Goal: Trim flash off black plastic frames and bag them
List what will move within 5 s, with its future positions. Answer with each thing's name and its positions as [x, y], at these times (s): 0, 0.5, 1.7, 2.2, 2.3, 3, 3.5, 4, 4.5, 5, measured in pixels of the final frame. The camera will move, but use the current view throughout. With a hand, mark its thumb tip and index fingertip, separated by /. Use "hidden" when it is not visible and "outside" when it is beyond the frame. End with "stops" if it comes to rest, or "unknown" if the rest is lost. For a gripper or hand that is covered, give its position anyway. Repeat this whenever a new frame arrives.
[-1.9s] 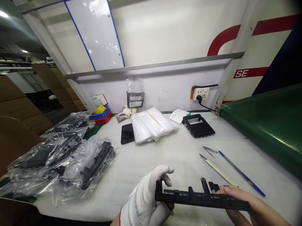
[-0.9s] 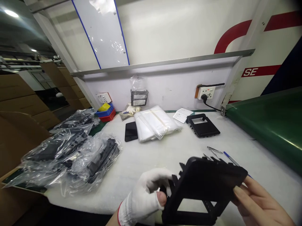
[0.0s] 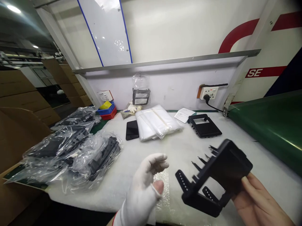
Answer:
black plastic frame with window: [216, 179] [198, 189] [194, 189] [190, 190] [189, 190] [187, 185] [167, 154] [172, 171] [173, 176] [174, 161]
white-handled trimming knife: [233, 178] [233, 178] [233, 178] [233, 178] [233, 178] [233, 178] [216, 158] [230, 159] [228, 161] [213, 163]
left hand: [162, 178]/[162, 156] [173, 173]/[175, 163] [173, 164]/[164, 175] [176, 168]/[168, 175] [177, 168]/[170, 175] [171, 165]/[168, 170] [164, 167]/[161, 175] [177, 150]/[187, 141] [175, 154]/[172, 150] [176, 180]/[177, 165]
right hand: [240, 171]/[232, 159] [227, 175]/[218, 166] [206, 198]/[214, 163] [198, 217]/[204, 168] [197, 217]/[203, 168] [207, 202]/[213, 163] [220, 160]/[218, 165] [230, 159]/[230, 168] [226, 159]/[229, 170] [216, 165]/[210, 163]

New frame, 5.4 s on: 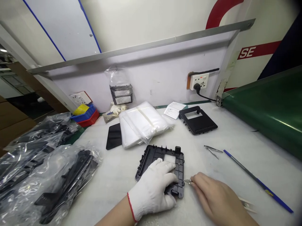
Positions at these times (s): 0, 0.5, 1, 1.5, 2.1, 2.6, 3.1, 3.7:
white-handled trimming knife: [218, 195] [222, 196] stops
left hand: [175, 195]/[179, 183] [172, 194]/[182, 177] stops
right hand: [196, 184]/[197, 192] [200, 187]/[199, 195] [205, 190]/[199, 196] [205, 190]/[199, 197] [200, 187]/[200, 195] [200, 186]/[201, 195] [203, 189]/[202, 197] [202, 189]/[201, 197]

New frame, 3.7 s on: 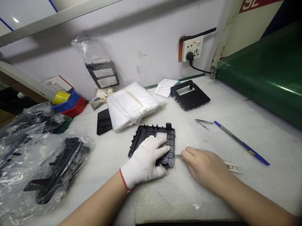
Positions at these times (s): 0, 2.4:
black plastic frame with window: [153, 145] [136, 173]
white-handled trimming knife: [208, 162] [219, 176]
left hand: [162, 167]/[171, 149] [156, 186]/[152, 184]
right hand: [190, 158]/[189, 164] [177, 195]/[168, 189]

